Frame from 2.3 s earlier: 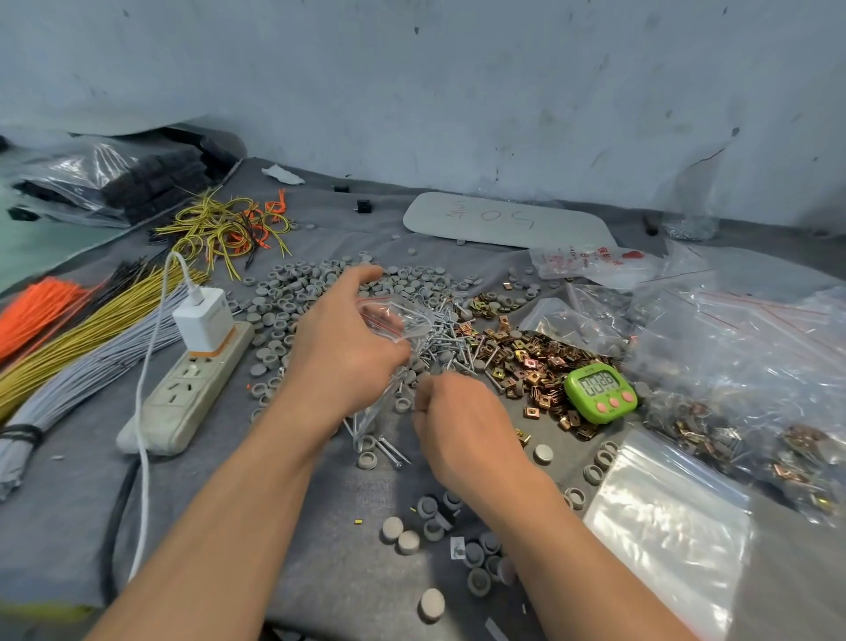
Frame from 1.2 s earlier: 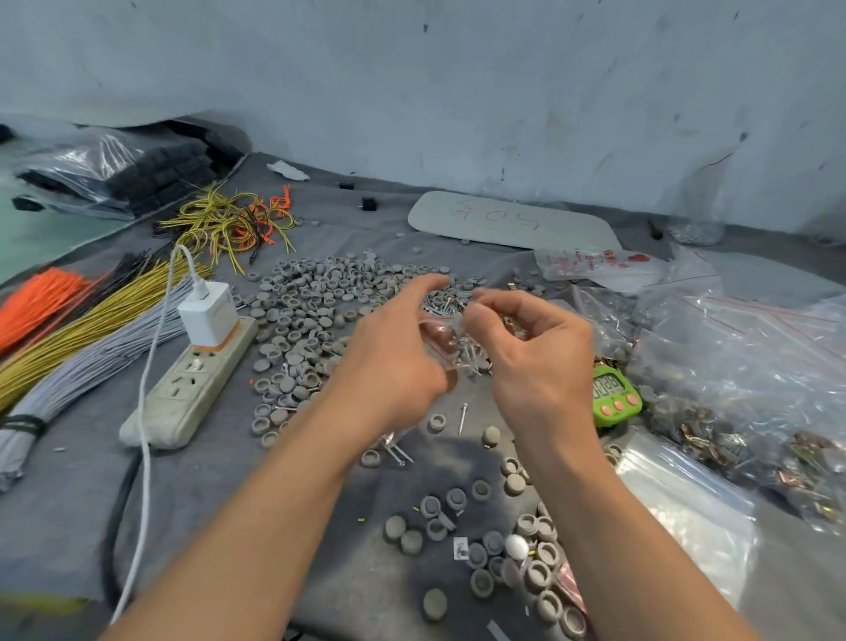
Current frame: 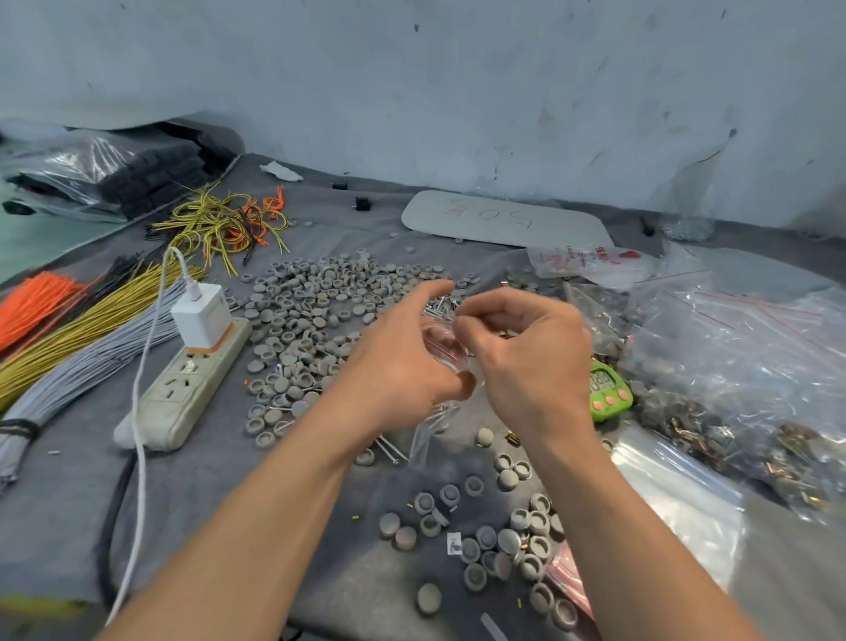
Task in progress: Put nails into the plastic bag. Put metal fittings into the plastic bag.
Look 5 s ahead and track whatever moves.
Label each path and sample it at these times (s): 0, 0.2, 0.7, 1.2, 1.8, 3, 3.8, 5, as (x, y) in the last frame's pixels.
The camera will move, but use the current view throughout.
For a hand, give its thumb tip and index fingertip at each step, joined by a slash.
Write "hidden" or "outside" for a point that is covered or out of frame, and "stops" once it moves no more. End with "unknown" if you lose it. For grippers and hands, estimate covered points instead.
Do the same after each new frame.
small clear zip bag: (439, 377) (442, 371) (429, 352) (482, 327) (473, 355) (446, 359) (463, 378) (460, 367)
brass metal fitting: hidden hidden hidden hidden hidden hidden (486, 364) (504, 376)
left hand: (473, 385)/(460, 281) (462, 389)/(452, 282) (465, 329)/(411, 251) (459, 380)/(463, 340) (428, 393)/(444, 345) (443, 395)/(456, 316) (449, 414)/(492, 349) (462, 398)/(476, 363)
right hand: (459, 319)/(457, 312) (476, 309)/(465, 304) (424, 396)/(408, 343) (473, 354)/(473, 337) (460, 350)/(462, 345) (552, 410)/(552, 396) (496, 388)/(484, 379) (508, 384)/(493, 374)

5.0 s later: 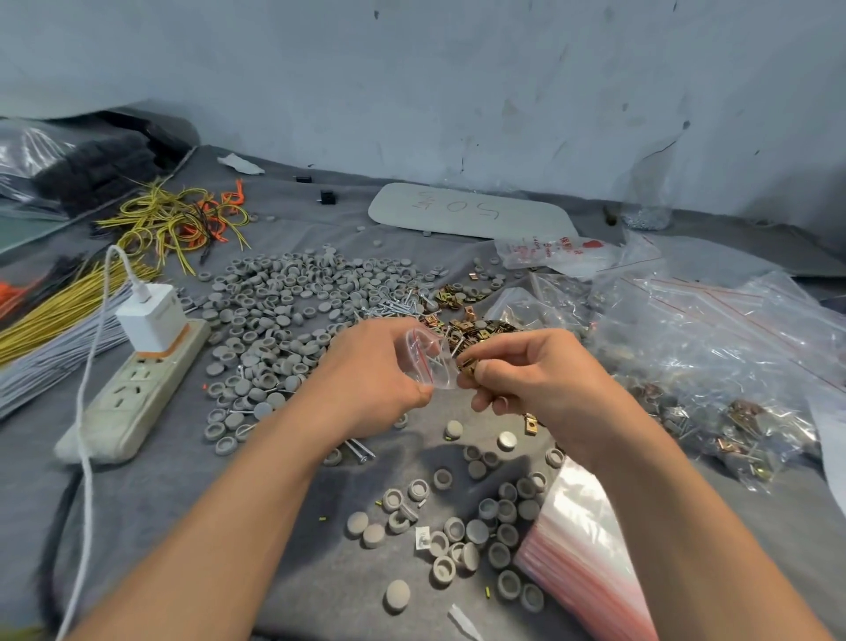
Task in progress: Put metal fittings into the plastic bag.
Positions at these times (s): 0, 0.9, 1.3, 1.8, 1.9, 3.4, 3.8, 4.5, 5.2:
small clear zip bag: (426, 361) (416, 357) (418, 358) (421, 363) (416, 363) stops
left hand: (429, 392)/(441, 356) (418, 387)/(435, 362) (417, 387)/(434, 361) (415, 390)/(432, 365) (413, 391)/(426, 370) (410, 383)/(427, 366) (408, 383)/(427, 360) (407, 383)/(430, 360) (409, 387)/(433, 365)
right hand: (474, 376)/(459, 367) (511, 371)/(487, 349) (504, 365)/(479, 362) (446, 374)/(434, 343) (438, 379)/(421, 349) (456, 399)/(439, 390) (453, 360)/(446, 354) (449, 345)/(448, 336) (434, 349)/(426, 344)

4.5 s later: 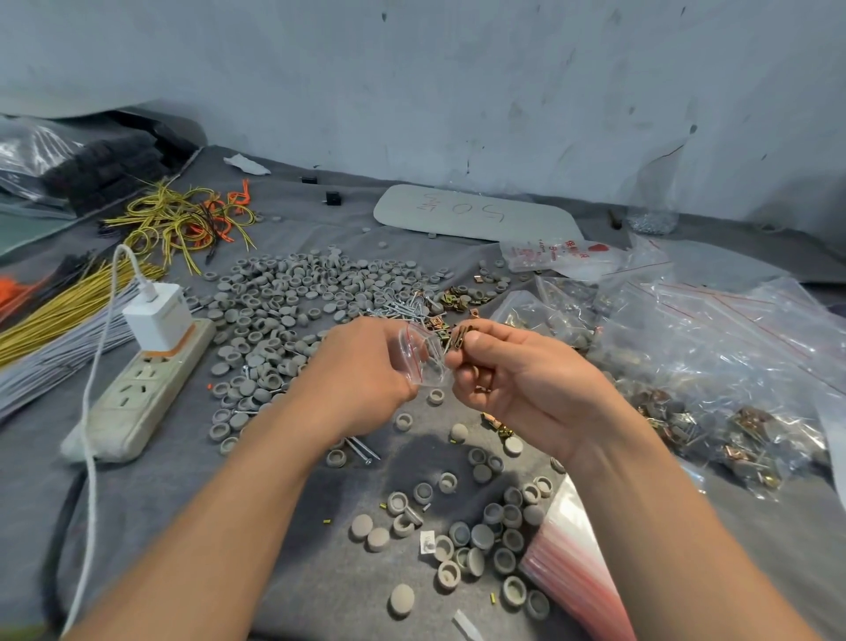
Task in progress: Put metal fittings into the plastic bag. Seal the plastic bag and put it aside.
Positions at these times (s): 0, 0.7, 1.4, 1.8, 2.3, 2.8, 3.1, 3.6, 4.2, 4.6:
small clear zip bag: (418, 358) (420, 360) (418, 356) (407, 338) (427, 342) (430, 348) (427, 338) (412, 330) (419, 341) (430, 369)
small bunch of brass fittings: (461, 341) (452, 339) hidden hidden (455, 322) (442, 344) hidden hidden hidden hidden
left hand: (413, 385)/(435, 362) (414, 389)/(439, 368) (418, 386)/(442, 364) (441, 389)/(431, 347) (447, 380)/(439, 342) (444, 390)/(446, 348) (437, 369)/(438, 338) (425, 358)/(422, 335) (439, 373)/(453, 337) (442, 330)/(462, 304)
right hand: (456, 347)/(454, 339) (440, 352)/(432, 347) (446, 372)/(441, 387) (446, 319)/(434, 321) (459, 332)/(457, 315) (456, 355)/(444, 326) (515, 323)/(513, 313) (481, 372)/(475, 369) (439, 326)/(420, 315) (447, 335)/(439, 314)

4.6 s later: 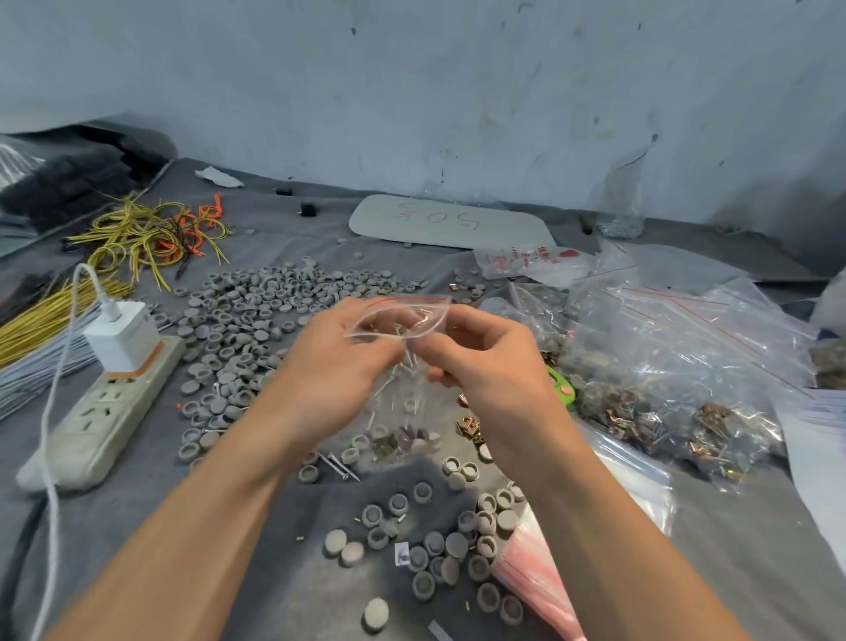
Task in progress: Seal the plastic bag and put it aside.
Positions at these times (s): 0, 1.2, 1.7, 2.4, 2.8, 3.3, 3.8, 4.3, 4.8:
small clear zip bag: (399, 381) (422, 380) (424, 382) (428, 391) (426, 380) (418, 301) (428, 307) (431, 322) (448, 353)
left hand: (411, 341)/(429, 315) (392, 338)/(386, 307) (405, 343)/(392, 298) (428, 342)/(405, 281) (412, 321)/(384, 277) (415, 340)/(398, 315) (430, 340)/(422, 341) (408, 384)/(424, 324) (430, 371)/(435, 369)
right hand: (416, 346)/(406, 326) (452, 329)/(452, 335) (442, 335)/(442, 342) (425, 350)/(424, 349) (434, 366)/(420, 364) (412, 372)/(409, 364) (426, 350)/(422, 361) (448, 370)/(442, 379) (438, 372)/(432, 383)

